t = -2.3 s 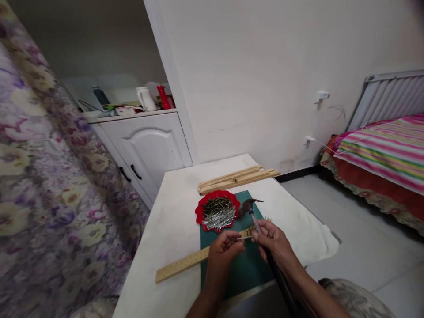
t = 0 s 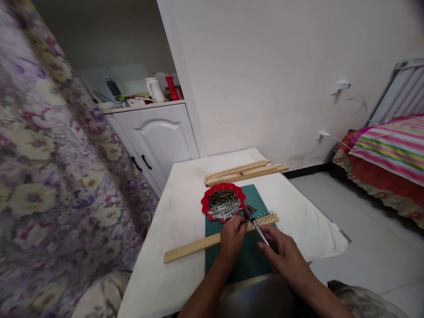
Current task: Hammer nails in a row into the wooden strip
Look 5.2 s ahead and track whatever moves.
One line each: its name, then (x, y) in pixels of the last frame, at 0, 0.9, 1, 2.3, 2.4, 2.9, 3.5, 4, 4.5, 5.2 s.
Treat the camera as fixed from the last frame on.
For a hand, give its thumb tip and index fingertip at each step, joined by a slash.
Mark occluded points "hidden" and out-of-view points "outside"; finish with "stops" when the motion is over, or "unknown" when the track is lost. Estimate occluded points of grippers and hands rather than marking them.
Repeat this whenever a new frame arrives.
claw hammer: (263, 238) (263, 236) (263, 236) (268, 228) (266, 228) (269, 227) (269, 229) (268, 241) (266, 244) (264, 235)
steel nail: hidden hidden hidden (253, 232) (252, 230) (244, 223) (246, 223) (247, 225) (248, 226) hidden
left hand: (245, 224)/(248, 225) (221, 213)/(221, 217) (221, 213)/(221, 217) (253, 234)/(253, 234) (248, 230)/(249, 230) (243, 226)/(245, 229) (244, 226)/(247, 228) (245, 226)/(247, 229) (244, 227)/(247, 230) (219, 216)/(224, 216)
right hand: (263, 244)/(256, 232) (260, 243)/(253, 229) (260, 243)/(253, 230) (259, 226)/(261, 224) (260, 226)/(261, 223) (262, 226)/(263, 222) (263, 232)/(262, 226) (266, 249)/(259, 237) (266, 253)/(260, 245) (260, 241)/(256, 229)

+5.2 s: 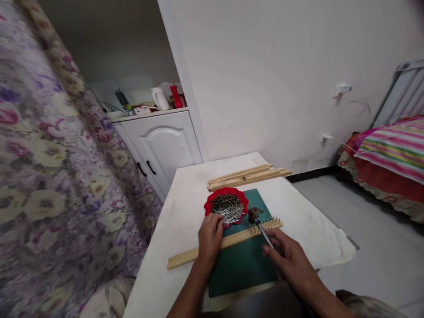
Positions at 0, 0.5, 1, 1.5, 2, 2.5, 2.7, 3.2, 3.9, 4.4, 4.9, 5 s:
steel nail: hidden hidden hidden (253, 238) (255, 240) (252, 237) (238, 227) (243, 228) stops
left hand: (222, 221)/(227, 221) (217, 215)/(219, 219) (213, 218)/(215, 220) (245, 239)/(248, 245) (247, 239)/(250, 242) (249, 236)/(249, 238) (239, 229)/(241, 233) (242, 228)/(245, 232) (243, 228)/(245, 232) (242, 230)/(245, 233) (244, 232)/(247, 232) (242, 233)/(245, 232)
right hand: (264, 246)/(259, 235) (263, 246)/(259, 236) (261, 242)/(260, 235) (259, 235)/(261, 229) (260, 234)/(261, 230) (258, 234)/(259, 230) (261, 232)/(262, 227) (261, 233)/(262, 230) (260, 251)/(255, 242) (261, 253)/(254, 243) (261, 252)/(254, 238) (261, 250)/(255, 237)

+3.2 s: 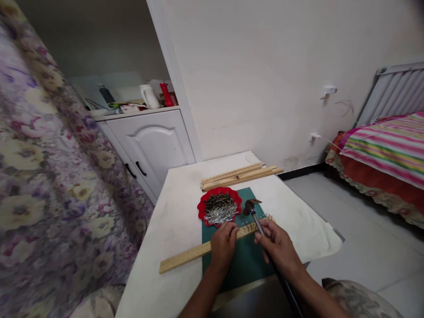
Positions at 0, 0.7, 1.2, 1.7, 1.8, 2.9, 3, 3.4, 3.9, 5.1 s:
claw hammer: (261, 231) (256, 242) (255, 244) (255, 241) (256, 239) (257, 237) (256, 236) (253, 233) (256, 230) (267, 233)
steel nail: hidden hidden hidden hidden hidden hidden hidden (216, 226) (245, 238) (240, 231)
left hand: (236, 228)/(239, 231) (237, 228)/(239, 231) (236, 229)/(239, 232) (238, 231)/(241, 232) (236, 233)/(239, 231) (209, 217)/(210, 218) (208, 217)/(210, 219) (214, 225)/(218, 226) (240, 241)/(241, 240) (239, 233)/(242, 235)
right hand: (254, 232)/(256, 229) (254, 249)/(249, 241) (255, 252)/(248, 242) (255, 250)/(248, 237) (254, 249)/(249, 236) (254, 245)/(250, 234) (254, 244)/(250, 233) (245, 234)/(246, 227) (249, 231)/(251, 226) (261, 236)/(259, 229)

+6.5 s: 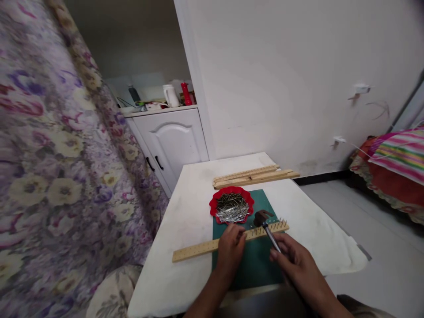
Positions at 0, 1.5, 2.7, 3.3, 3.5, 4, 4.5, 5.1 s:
claw hammer: (274, 243) (300, 303) (280, 316) outside (283, 315) (283, 309) (261, 277) (255, 278)
wooden strip studded with nails: (219, 244) (226, 240) (218, 263) (218, 263) (220, 259) (225, 255) stops
steel nail: hidden hidden (257, 314) (241, 252) (244, 245) (248, 244) (248, 245) (246, 246)
left hand: (242, 233)/(245, 233) (226, 241)/(230, 244) (258, 317)/outside (240, 253)/(243, 258) (243, 244)/(247, 248) (247, 244)/(250, 247) (246, 245)/(249, 249) (245, 246)/(247, 252)
right hand: (270, 249)/(265, 237) (294, 307)/(294, 293) (269, 317)/(275, 297) outside/(279, 302) outside/(279, 300) (275, 314)/(278, 295) (257, 285)/(255, 266) (251, 284)/(249, 266)

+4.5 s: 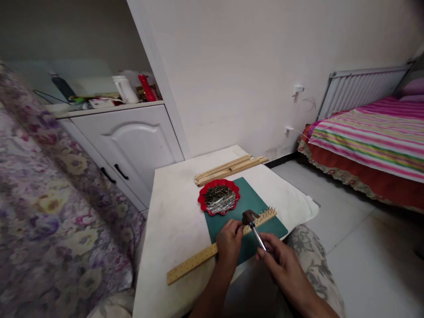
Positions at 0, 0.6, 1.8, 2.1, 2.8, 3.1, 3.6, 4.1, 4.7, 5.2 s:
claw hammer: (261, 243) (256, 246) (274, 248) (274, 252) (260, 255) (266, 263) (277, 259) (276, 251) stops
steel nail: hidden hidden hidden hidden (248, 261) (254, 269) (262, 266) (257, 256) (243, 227) (243, 227)
left hand: (241, 227)/(244, 229) (240, 228)/(242, 233) (215, 206)/(216, 209) (215, 204)/(217, 206) (242, 263)/(247, 269) (248, 270)/(252, 275) (266, 270)/(263, 263) (252, 251)/(256, 255) (242, 228)/(245, 232) (242, 229)/(246, 232)
right hand: (260, 250)/(254, 238) (255, 252)/(249, 240) (277, 256)/(267, 248) (274, 260)/(267, 252) (251, 258)/(256, 246) (258, 269)/(261, 254) (269, 270)/(270, 255) (270, 257)/(270, 247) (275, 259)/(274, 247) (275, 260)/(273, 248)

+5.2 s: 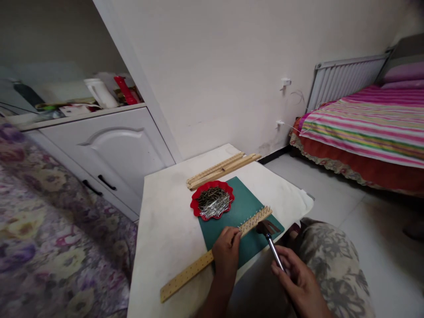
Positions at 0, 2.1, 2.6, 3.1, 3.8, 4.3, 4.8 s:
claw hammer: (276, 255) hidden hidden hidden (264, 254) (265, 257) (268, 257)
steel nail: hidden hidden hidden (213, 224) (250, 265) (229, 249) (234, 229)
left hand: (238, 233)/(242, 235) (210, 215)/(211, 217) (207, 216)/(210, 217) (206, 230)/(210, 233) (251, 273)/(247, 264) (232, 251)/(234, 255) (231, 232)/(236, 233)

